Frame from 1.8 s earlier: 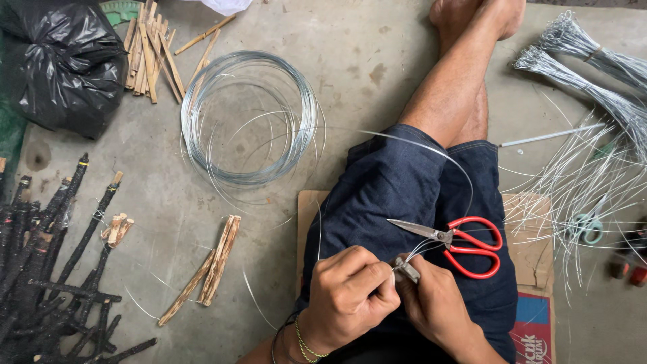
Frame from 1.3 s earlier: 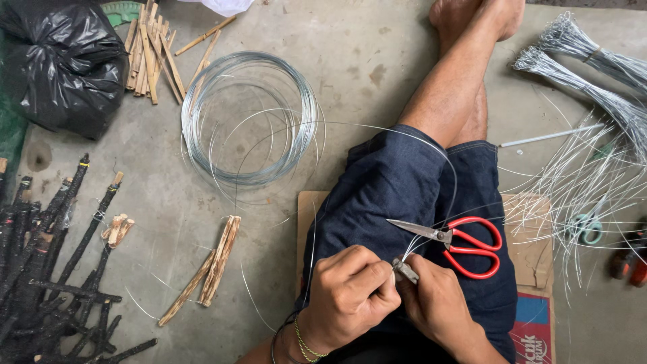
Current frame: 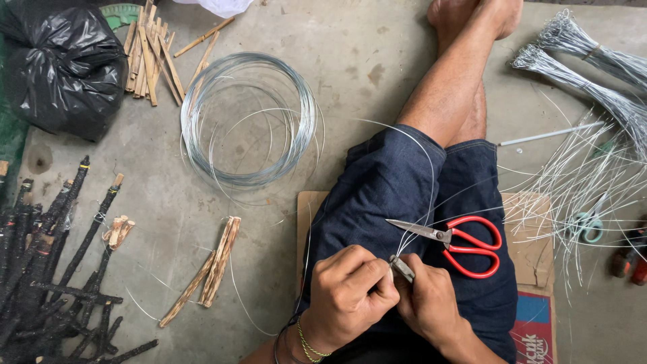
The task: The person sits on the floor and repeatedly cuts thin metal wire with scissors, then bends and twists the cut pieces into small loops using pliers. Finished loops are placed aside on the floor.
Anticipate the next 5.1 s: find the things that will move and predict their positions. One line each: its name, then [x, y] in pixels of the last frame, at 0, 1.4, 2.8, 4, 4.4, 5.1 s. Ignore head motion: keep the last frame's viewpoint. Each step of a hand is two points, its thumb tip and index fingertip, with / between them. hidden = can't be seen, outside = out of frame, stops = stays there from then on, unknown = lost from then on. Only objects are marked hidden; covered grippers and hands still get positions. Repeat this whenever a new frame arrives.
silver pliers: [402, 269] [382, 280] stops
thin wire piece: [404, 244] [368, 236] [296, 193] [249, 229] [278, 233] [312, 230]
left hand: [385, 265]/[383, 267] [368, 232]/[369, 235] [227, 171]/[239, 160] [146, 240]/[150, 232] [206, 264]/[210, 257] [301, 251]/[303, 250]
right hand: [392, 272]/[398, 266] [379, 253]/[376, 245] [342, 202]/[338, 200] [308, 226]/[309, 223] [311, 237]/[304, 233] [374, 242]/[371, 215]

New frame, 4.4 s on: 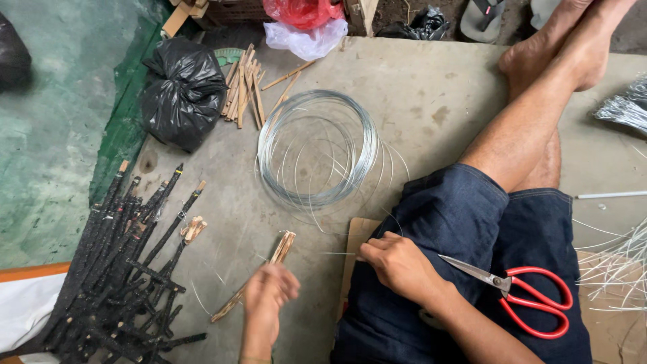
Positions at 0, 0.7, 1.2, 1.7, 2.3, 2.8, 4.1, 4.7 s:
red-handled scissors: [504, 286] [504, 286] [516, 285] [441, 301] [425, 296] [430, 306] [506, 262] [506, 262]
thin wire piece: [342, 254] [373, 257] [383, 234] [406, 249] [406, 260] [410, 269] [405, 204] hidden
left hand: [273, 269]/[277, 263] [360, 275]/[362, 275] [366, 264]/[375, 254] [387, 276]/[395, 266] [391, 284]/[398, 273] [393, 297]/[398, 275] [399, 222]/[407, 180] [417, 198]/[420, 174]
right hand: [372, 264]/[367, 258] [437, 282]/[437, 254] [529, 309]/[530, 279] [428, 336]/[440, 299] [408, 327]/[432, 301] [424, 320]/[431, 308] [450, 318]/[438, 291] outside/[595, 362]

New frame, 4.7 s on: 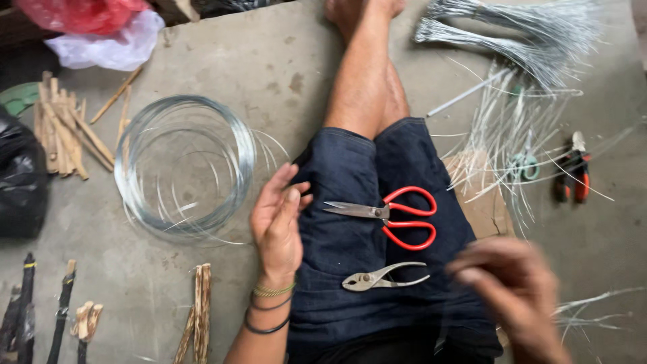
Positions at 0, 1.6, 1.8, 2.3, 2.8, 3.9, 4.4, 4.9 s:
thin wire piece with loop: hidden hidden hidden [364, 173] [266, 240] [293, 189] [324, 165] [344, 166]
left hand: [294, 194]/[289, 168] [343, 277]/[338, 273] [384, 293]/[377, 290] [399, 307]/[397, 306] [264, 325]/[284, 269] [279, 204]/[301, 193] [344, 193]/[350, 206] [1, 227]/[4, 202]
right hand: [471, 283]/[477, 264] [546, 162]/[557, 141] [463, 241]/[465, 217] [374, 213]/[366, 206] [278, 262]/[266, 260] [312, 224]/[320, 214] [318, 155]/[306, 104] [381, 171]/[368, 157]

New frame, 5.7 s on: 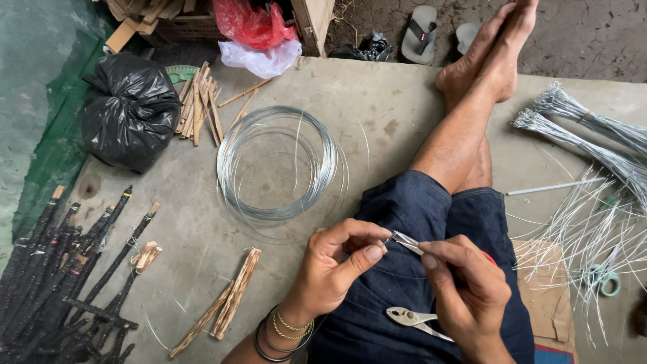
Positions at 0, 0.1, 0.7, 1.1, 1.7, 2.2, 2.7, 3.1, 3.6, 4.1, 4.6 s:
thin wire piece with loop: [402, 242] [399, 243] [401, 249] [413, 243] [375, 197] [384, 226] [397, 251] [391, 264] [392, 288] [389, 285] [391, 271]
left hand: [380, 250]/[386, 235] [382, 249]/[386, 239] [391, 258]/[391, 246] [405, 250]/[396, 243] [380, 212]/[365, 210] [391, 262]/[386, 242] [392, 262]/[391, 239] [398, 274]/[379, 257] [397, 290]/[399, 277] [405, 293]/[394, 278] [394, 277]/[387, 270]
right hand: [425, 255]/[424, 245] [419, 255]/[419, 245] [410, 258]/[411, 247] [415, 255]/[422, 236] [389, 211]/[396, 198] [399, 230]/[411, 225] [414, 259]/[412, 257] [410, 271]/[410, 262] [412, 291]/[414, 292] [407, 294]/[408, 289] [408, 275]/[414, 271]

